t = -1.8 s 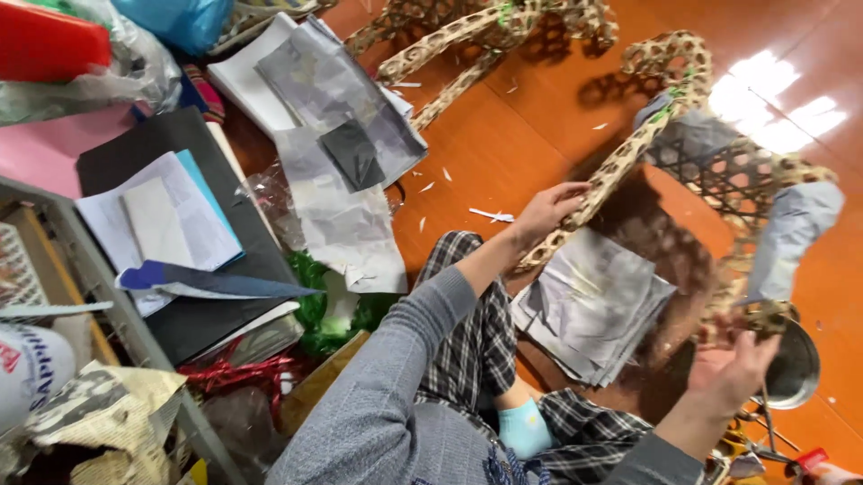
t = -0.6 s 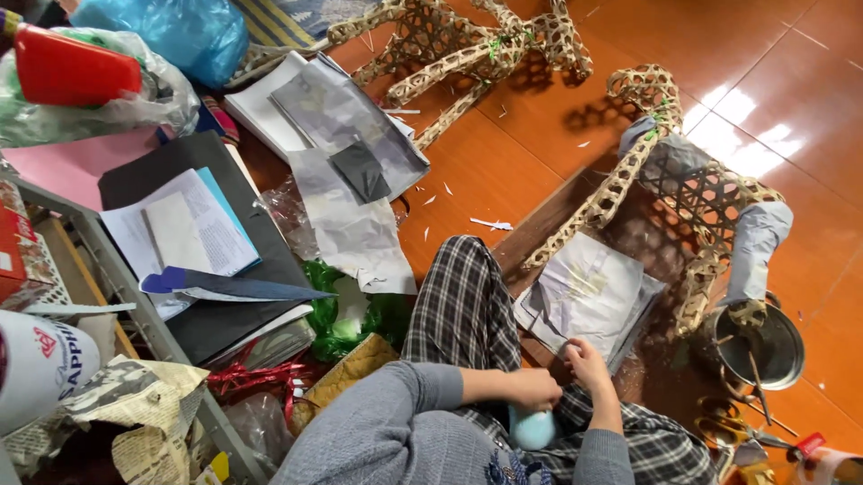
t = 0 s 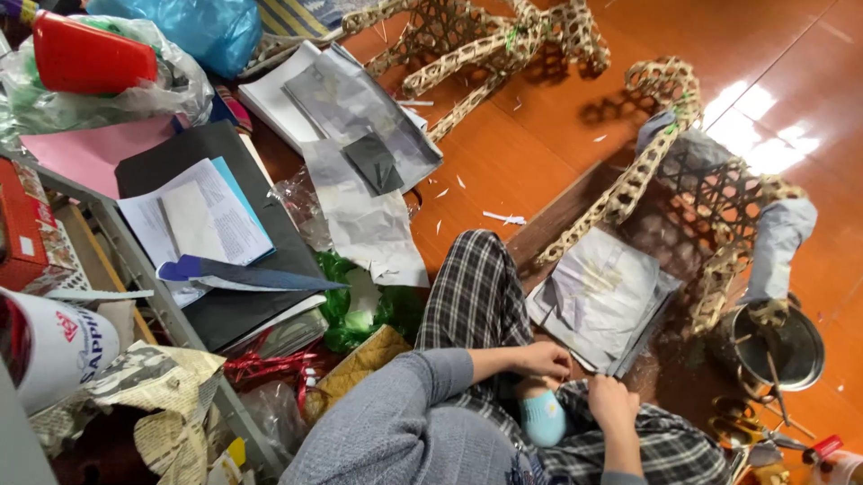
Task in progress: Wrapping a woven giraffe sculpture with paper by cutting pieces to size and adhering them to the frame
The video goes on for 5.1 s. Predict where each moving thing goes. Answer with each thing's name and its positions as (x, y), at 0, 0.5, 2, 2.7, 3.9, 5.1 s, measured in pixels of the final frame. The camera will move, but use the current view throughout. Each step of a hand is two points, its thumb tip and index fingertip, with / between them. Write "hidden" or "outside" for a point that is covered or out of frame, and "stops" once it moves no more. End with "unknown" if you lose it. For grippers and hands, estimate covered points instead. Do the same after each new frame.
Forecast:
pair of wooden glue sticks: (775, 381) (775, 381) (738, 339) (763, 347) (733, 333) (611, 318)
left hand: (568, 375)/(572, 375) (553, 324)/(554, 321) (532, 288)/(533, 290) (532, 293)/(536, 294) (549, 301)/(548, 272) (553, 306)/(542, 298)
right hand: (595, 383)/(594, 386) (611, 359)/(612, 358) (712, 336)/(718, 320) (742, 393)/(753, 390) (687, 358)/(692, 349) (608, 378)/(611, 352)

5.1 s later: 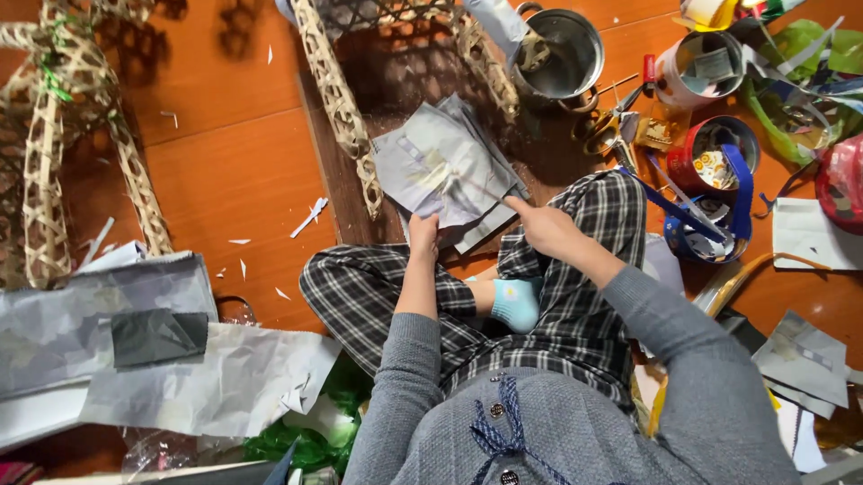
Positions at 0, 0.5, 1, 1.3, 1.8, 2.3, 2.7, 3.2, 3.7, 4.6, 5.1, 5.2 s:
woven bamboo animal frame partly covered in grey paper: (384, 16) (384, 16) (384, 16) (384, 16) (384, 16) (384, 16) (384, 16) outside (325, 72) (292, 79) (306, 79) (314, 81)
pair of wooden glue sticks: (479, 189) (445, 201) (472, 220) (449, 175) (440, 134) (569, 88) (564, 101) stops
grey patterned paper sheet: (438, 168) (434, 168) (427, 171) (424, 175) (420, 179) (436, 174) (421, 156) (460, 160) (526, 285) (338, 190) (342, 176) (346, 180)
left hand: (437, 214)/(424, 215) (427, 214)/(430, 214) (425, 217)/(424, 217) (426, 218)/(424, 217) (421, 222)/(413, 222) (430, 214)/(430, 218) (410, 202)/(416, 207) (329, 72)/(347, 78) (384, 165)/(387, 161) (283, 141)/(276, 139) (302, 143)/(282, 120) (299, 142)/(281, 119)
right hand: (527, 222)/(507, 202) (494, 239)/(470, 212) (506, 269)/(493, 242) (484, 216)/(469, 190) (483, 169)/(463, 143) (588, 136)/(594, 113) (445, 171)/(444, 169) (508, 172)/(503, 171) (550, 260)/(540, 261) (269, 133)/(272, 123) (306, 182)/(299, 140) (317, 187)/(314, 139)

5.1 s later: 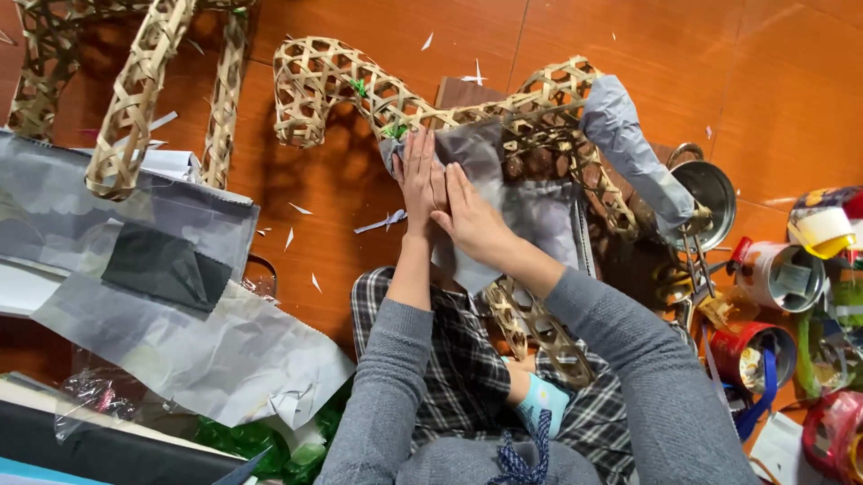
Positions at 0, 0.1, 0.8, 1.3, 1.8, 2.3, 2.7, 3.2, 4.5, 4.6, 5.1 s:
woven bamboo animal frame partly covered in grey paper: (506, 128) (510, 132) (515, 134) (535, 147) (527, 129) (528, 134) (527, 155) (523, 159) (538, 125) (546, 120) outside
grey patterned paper sheet: (465, 222) (464, 226) (454, 224) (455, 215) (438, 223) (445, 219) (443, 200) (441, 193) (453, 147) stops
grey patterned paper sheet: (542, 222) (542, 222) (542, 222) (542, 222) (542, 222) (542, 222) (542, 222) (542, 222) (542, 222) (542, 222) (533, 280)
left hand: (437, 162)/(432, 132) (436, 162)/(433, 130) (448, 171)/(415, 149) (452, 169)/(411, 140) (448, 164)/(406, 143) (443, 175)/(397, 170) (460, 244)/(468, 226) (427, 218)/(408, 204) (472, 268)/(466, 267) (493, 275)/(477, 255) (482, 264)/(473, 209)
right hand: (433, 213)/(447, 167) (435, 219)/(453, 167) (429, 202)/(434, 194) (493, 288)/(471, 253) (475, 219)/(454, 231) (471, 188)/(453, 184) (442, 219)/(436, 181) (456, 265)/(473, 213) (529, 242)/(503, 237) (530, 245)/(510, 240) (564, 276)/(563, 258)

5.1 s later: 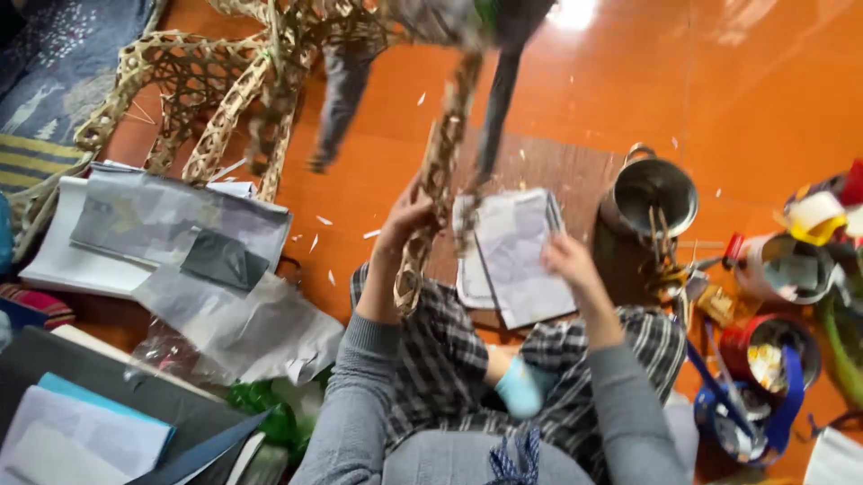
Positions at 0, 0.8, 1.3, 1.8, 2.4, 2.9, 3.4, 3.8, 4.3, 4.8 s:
woven bamboo animal frame partly covered in grey paper: (425, 27) (365, 88) stops
pair of wooden glue sticks: (659, 236) (659, 236) (655, 214) (627, 200) (643, 200) (531, 262) (531, 227) (472, 213) (515, 294) (499, 212)
grey patterned paper sheet: (523, 263) (499, 236) (486, 240) (488, 234) (493, 226) (492, 229) (492, 233) (490, 227) (483, 239) (477, 236)
left hand: (442, 202)/(436, 166) (490, 268)/(472, 264) (458, 254)/(457, 250) (482, 260)/(476, 252) (470, 264)/(470, 254) (470, 273)/(473, 260) (474, 272)/(474, 262) (471, 270)/(470, 263) (466, 259)/(463, 259) (464, 274)/(462, 273)
right hand: (545, 251)/(545, 238) (482, 285)/(480, 274) (647, 232)/(653, 223) (614, 242)/(613, 233) (622, 242)/(619, 232) (537, 320)/(539, 301) (540, 281)/(546, 254) (490, 259)/(486, 235) (524, 345)/(526, 329) (513, 256)/(513, 234)

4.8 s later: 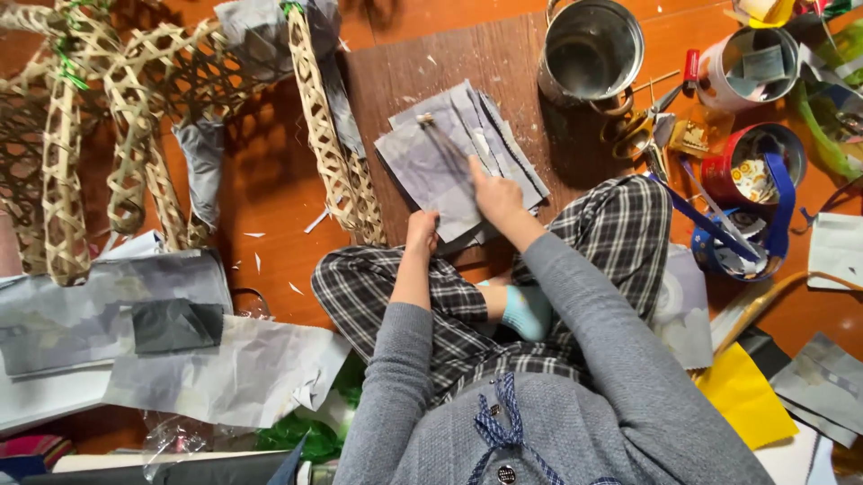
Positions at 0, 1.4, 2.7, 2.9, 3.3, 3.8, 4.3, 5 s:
woven bamboo animal frame partly covered in grey paper: (216, 65) (216, 65) (216, 65) (216, 65) (216, 65) (243, 124) (292, 127) (290, 122)
pair of wooden glue sticks: (446, 143) (597, 79) (582, 100) stops
grey patterned paper sheet: (434, 168) (443, 160) (502, 164) (494, 195) (639, 136) (538, 341) (386, 170) (400, 141)
left hand: (439, 219)/(436, 218) (443, 194)/(441, 194) (408, 197)/(410, 197) (463, 220)/(474, 209) (484, 232)/(483, 225) (362, 136)/(352, 124) (328, 149)/(357, 133) (367, 166)/(369, 160)
right hand: (481, 182)/(471, 158) (612, 120)/(619, 126) (551, 174)/(551, 163) (534, 199)/(537, 193) (672, 173)/(675, 174) (556, 292)/(533, 284) (313, 73)/(301, 71) (363, 28)/outside

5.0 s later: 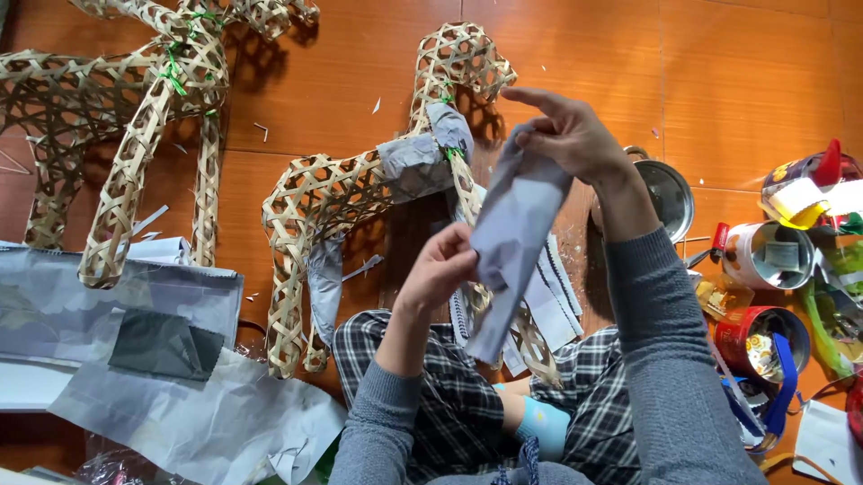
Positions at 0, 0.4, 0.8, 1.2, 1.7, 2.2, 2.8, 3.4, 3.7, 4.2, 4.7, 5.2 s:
grey patterned paper sheet: (515, 242) (448, 185) (455, 185) (463, 186) (471, 200) (458, 218) (461, 223) (462, 232) (461, 228) (459, 224) (458, 227) (469, 229)
left hand: (473, 255)/(474, 248) (419, 207)/(421, 207) (398, 200)/(416, 200) (398, 196)/(399, 197) (410, 206)/(406, 197) (410, 214)/(414, 204) (422, 217)/(427, 208) (469, 156)/(453, 147) (467, 168)/(443, 141) (461, 166)/(436, 145) (464, 164)/(438, 146) (450, 186)/(434, 192)
right hand: (517, 139)/(505, 93) (492, 111)/(500, 77) (488, 175)/(517, 132) (522, 167)/(548, 136) (517, 190)/(548, 134) (445, 158)/(445, 155) (439, 172)/(456, 134) (441, 184)/(472, 136) (463, 223)/(465, 193) (481, 241)/(446, 233) (470, 266)/(488, 249) (500, 203)/(485, 208)

